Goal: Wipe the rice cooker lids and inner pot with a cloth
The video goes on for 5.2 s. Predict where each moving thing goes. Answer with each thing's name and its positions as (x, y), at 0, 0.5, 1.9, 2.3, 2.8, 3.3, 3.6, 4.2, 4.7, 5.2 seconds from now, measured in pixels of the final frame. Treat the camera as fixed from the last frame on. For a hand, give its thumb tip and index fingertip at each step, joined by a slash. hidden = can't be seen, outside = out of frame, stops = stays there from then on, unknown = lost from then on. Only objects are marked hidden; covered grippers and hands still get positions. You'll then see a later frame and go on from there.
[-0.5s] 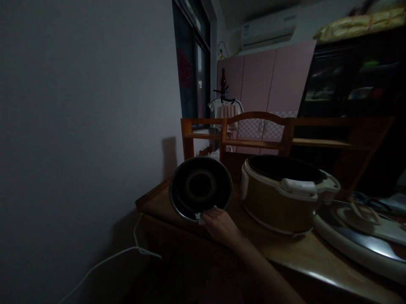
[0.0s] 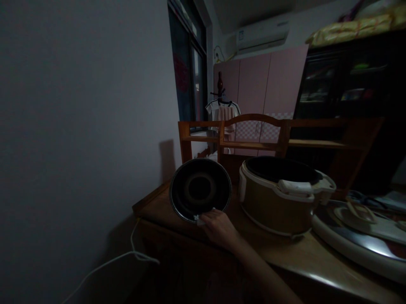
black inner pot: (200, 190) hidden (200, 194) (199, 197) (205, 198) (208, 198) stops
white wiping cloth: (199, 220) hidden (187, 228) (194, 230) (209, 228) (214, 225) stops

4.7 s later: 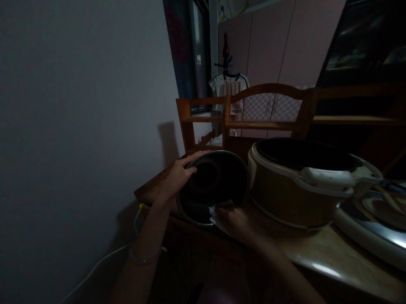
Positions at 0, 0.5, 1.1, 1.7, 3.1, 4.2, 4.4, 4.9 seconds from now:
white wiping cloth: (217, 215) (217, 214) (216, 214) (219, 212) (218, 200) (222, 208) (221, 210) (222, 212)
right hand: (221, 219)/(215, 211) (221, 219)/(215, 211) (221, 220)/(215, 210) (224, 217)/(219, 212) (226, 203)/(217, 197) (229, 219)/(221, 209) (230, 220)/(221, 210) (232, 223)/(223, 213)

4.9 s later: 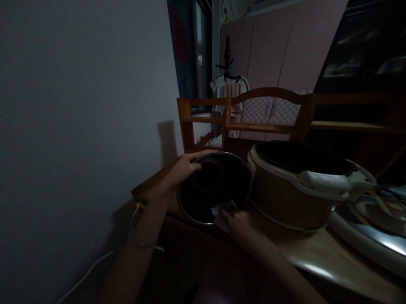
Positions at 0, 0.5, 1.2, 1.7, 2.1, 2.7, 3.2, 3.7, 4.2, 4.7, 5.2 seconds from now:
black inner pot: (214, 187) (216, 188) (217, 188) (217, 189) (217, 189) (216, 188) (215, 186) (215, 185) (212, 183) (205, 178) (208, 180)
white wiping cloth: (220, 213) (219, 205) (219, 206) (219, 209) (219, 209) (219, 210) (215, 213) (205, 217) (197, 214) (194, 210) (197, 211)
left hand: (201, 170)/(217, 152) (204, 169)/(221, 150) (204, 170)/(222, 150) (204, 170)/(221, 150) (205, 169)/(223, 150) (202, 170)/(220, 150) (201, 168)/(218, 148) (202, 167)/(218, 149) (199, 164)/(211, 147) (193, 160)/(197, 146) (187, 188)/(178, 179)
right hand: (230, 224)/(222, 214) (226, 209)/(220, 200) (225, 216)/(219, 208) (228, 219)/(220, 211) (228, 220)/(220, 212) (229, 221)/(220, 213) (223, 223)/(217, 215) (209, 224)/(205, 222) (199, 217)/(195, 211) stops

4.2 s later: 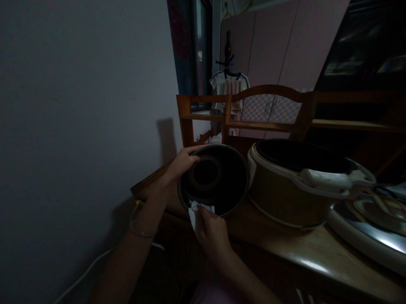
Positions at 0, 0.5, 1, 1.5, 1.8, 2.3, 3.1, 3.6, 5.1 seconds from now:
black inner pot: (213, 181) (205, 176) (208, 178) (208, 185) (199, 189) (199, 184) (208, 185) (207, 186) (213, 187)
white wiping cloth: (197, 212) (194, 207) (197, 208) (186, 220) (168, 220) (188, 221) (197, 220) (207, 217) (203, 218)
left hand: (199, 162)/(212, 145) (193, 158)/(197, 143) (187, 185)/(178, 177) (179, 178)/(179, 168) (172, 172)/(174, 160) (172, 166)/(176, 157) (189, 172)/(192, 152) (185, 170)/(190, 153) (191, 170)/(200, 153)
right hand: (199, 215)/(195, 209) (198, 215)/(195, 210) (199, 217)/(196, 208) (191, 220)/(185, 211) (173, 217)/(168, 209) (196, 224)/(186, 214) (202, 220)/(195, 212) (213, 218)/(205, 212) (207, 217)/(198, 210)

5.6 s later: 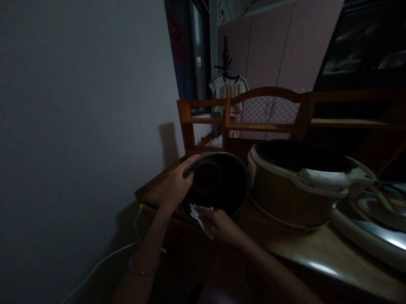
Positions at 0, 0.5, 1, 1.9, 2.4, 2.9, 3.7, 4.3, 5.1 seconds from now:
black inner pot: (214, 188) (215, 190) (215, 187) (212, 187) (203, 187) (209, 181) (210, 181) (212, 179) (212, 187)
white wiping cloth: (201, 218) (209, 215) (215, 214) (212, 214) (198, 216) (208, 209) stops
left hand: (192, 173)/(201, 156) (194, 174)/(205, 155) (196, 167)/(205, 152) (183, 188)/(175, 175) (183, 166)/(186, 157) (194, 159)/(198, 152) (196, 159)/(198, 151) (201, 158)/(204, 148) (202, 164)/(205, 153)
right hand: (204, 220)/(195, 209) (215, 222)/(207, 213) (221, 226)/(213, 211) (214, 227)/(208, 215) (204, 225)/(195, 215) (214, 216)/(207, 210) (213, 216)/(207, 210) (214, 216)/(209, 210) (215, 214)/(214, 217)

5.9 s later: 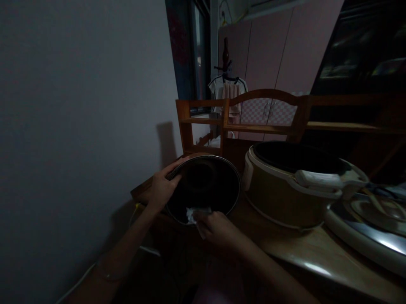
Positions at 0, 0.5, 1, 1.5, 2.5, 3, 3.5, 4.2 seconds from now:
white wiping cloth: (195, 216) (219, 205) (188, 213) (181, 210) (217, 205) stops
left hand: (185, 173)/(189, 158) (191, 171)/(199, 157) (190, 171)/(199, 156) (188, 169)/(195, 156) (189, 170)/(199, 155) (186, 166)/(194, 153) (188, 166)/(197, 153) (189, 166)/(199, 152)
right hand: (202, 224)/(197, 221) (221, 215)/(224, 216) (193, 214)/(185, 208) (189, 209)/(181, 214) (221, 217)/(218, 214) (222, 215)/(219, 216) (221, 217)/(218, 215) (222, 217)/(216, 212)

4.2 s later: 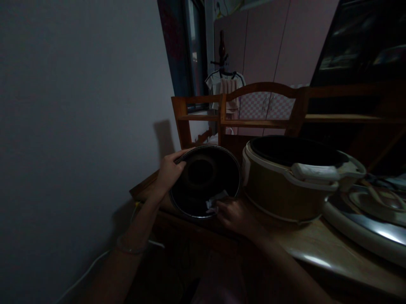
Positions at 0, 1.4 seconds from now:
white wiping cloth: (215, 202) (215, 211)

